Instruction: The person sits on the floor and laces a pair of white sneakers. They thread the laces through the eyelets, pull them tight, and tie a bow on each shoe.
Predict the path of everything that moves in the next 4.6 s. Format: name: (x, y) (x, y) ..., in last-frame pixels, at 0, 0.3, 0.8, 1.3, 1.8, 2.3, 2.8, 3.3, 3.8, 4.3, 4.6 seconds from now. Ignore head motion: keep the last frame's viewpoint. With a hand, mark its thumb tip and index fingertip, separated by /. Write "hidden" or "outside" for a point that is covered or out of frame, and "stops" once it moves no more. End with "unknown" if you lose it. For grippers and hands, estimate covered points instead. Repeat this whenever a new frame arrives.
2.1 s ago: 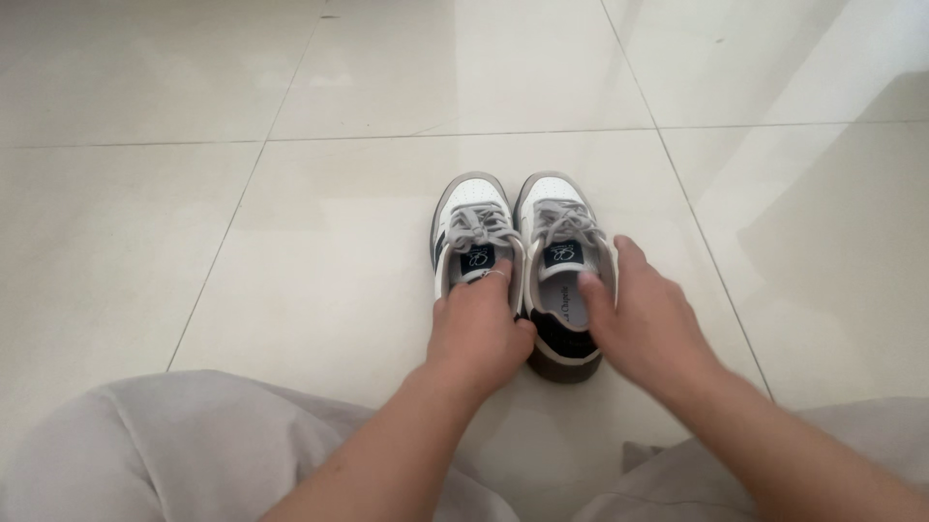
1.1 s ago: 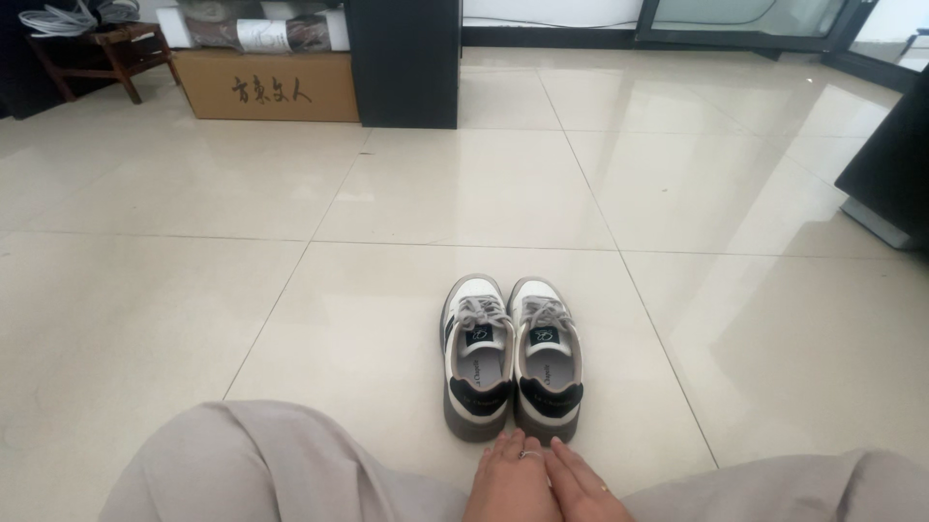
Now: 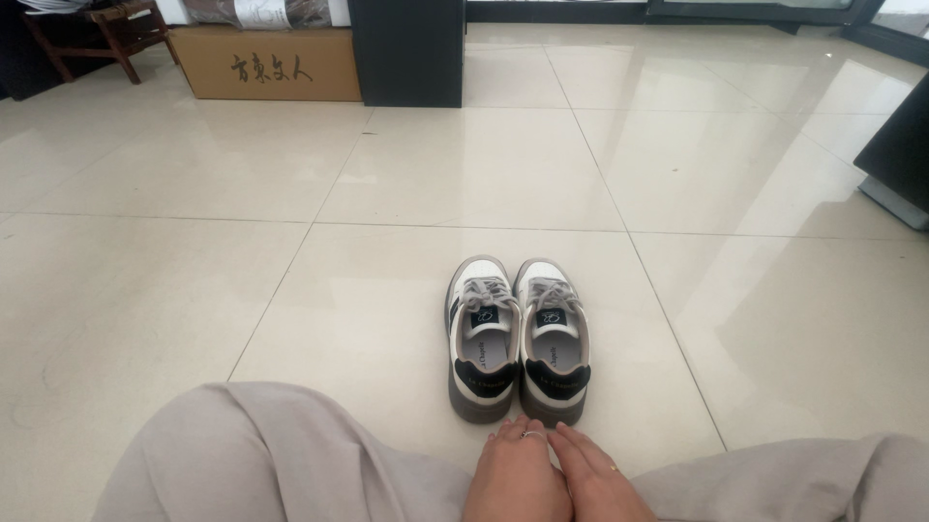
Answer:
white sneaker with black heel: (482, 335) (482, 335) (482, 335) (482, 335) (482, 335) (482, 335) (482, 335) (501, 328) stops
left hand: (550, 465)/(534, 425) (548, 469)/(534, 429) (543, 474)/(528, 425) (542, 471)/(528, 417) (549, 468)/(534, 406) (548, 434)/(530, 364) (514, 385)/(497, 381) (530, 346)/(515, 365) (533, 345)/(519, 354) (527, 384)/(516, 395) (511, 387)/(512, 392)
right hand: (560, 485)/(554, 427) (560, 488)/(551, 428) (566, 485)/(560, 421) (564, 476)/(564, 419) (566, 481)/(570, 415) (574, 446)/(575, 385) (564, 402)/(589, 418) (553, 337)/(575, 368) (542, 351)/(568, 371) (544, 381)/(573, 386) (563, 379)/(589, 389)

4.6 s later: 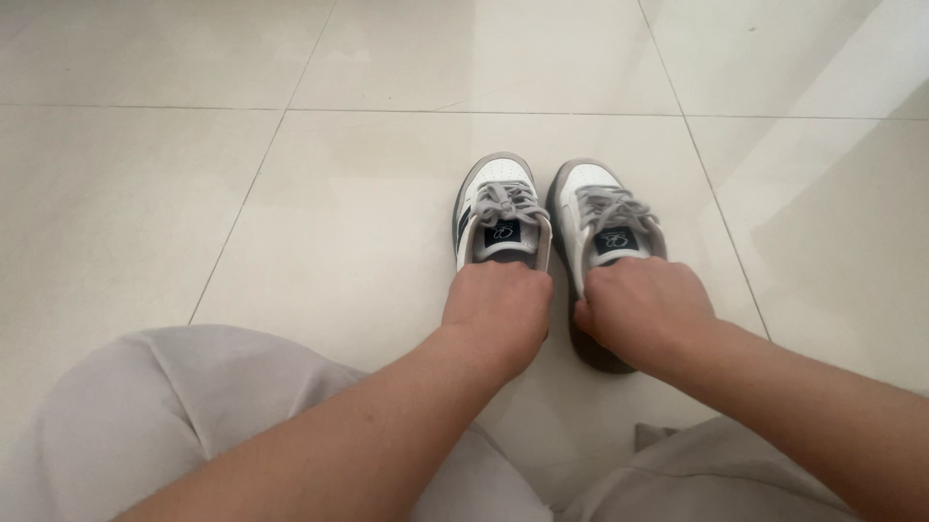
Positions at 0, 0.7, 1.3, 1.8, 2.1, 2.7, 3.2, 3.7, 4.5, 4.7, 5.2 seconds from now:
white sneaker with black heel: (502, 244) (492, 239) (519, 260) (515, 254) (508, 256) (517, 259) (517, 262) (524, 262) (519, 263) stops
white sneaker with black heel: (610, 252) (618, 228) (626, 222) stops
gray shoelace: (508, 204) (508, 204) (508, 204) (508, 204) (505, 200) (523, 195) (533, 189) (530, 185) (549, 204) (527, 198) (506, 200)
left hand: (523, 317)/(523, 323) (536, 316)/(519, 310) (506, 257)/(483, 247) (496, 251)/(479, 241) (505, 243)/(486, 230) (537, 211)/(535, 222) (554, 214)/(544, 208) (549, 208)/(545, 230) (545, 231)/(544, 228) (528, 205)/(528, 207) (378, 61)/(383, 71)
right hand: (586, 307)/(618, 318) (599, 292)/(641, 299) (555, 252)/(570, 238) (551, 246)/(556, 243) (548, 238)/(557, 217) (553, 214)/(546, 219) (592, 132)/(589, 138) (631, 126)/(630, 129) (723, 33)/(704, 37) (662, 115)/(661, 117) (544, 248)/(552, 240)

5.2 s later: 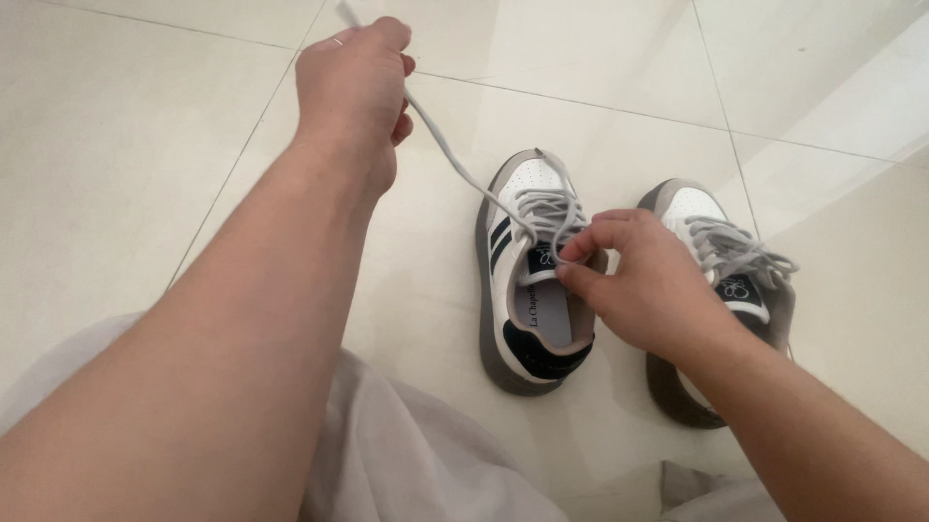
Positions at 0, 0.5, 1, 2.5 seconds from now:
gray shoelace: (540, 223) (536, 230) (547, 234) (556, 233)
left hand: (408, 35)/(411, 47) (485, 205)/(490, 182) (520, 256)/(498, 258) (544, 253)/(513, 254)
right hand: (562, 270)/(571, 261) (550, 304)/(547, 302) (594, 253)/(585, 256) (574, 193)/(586, 202)

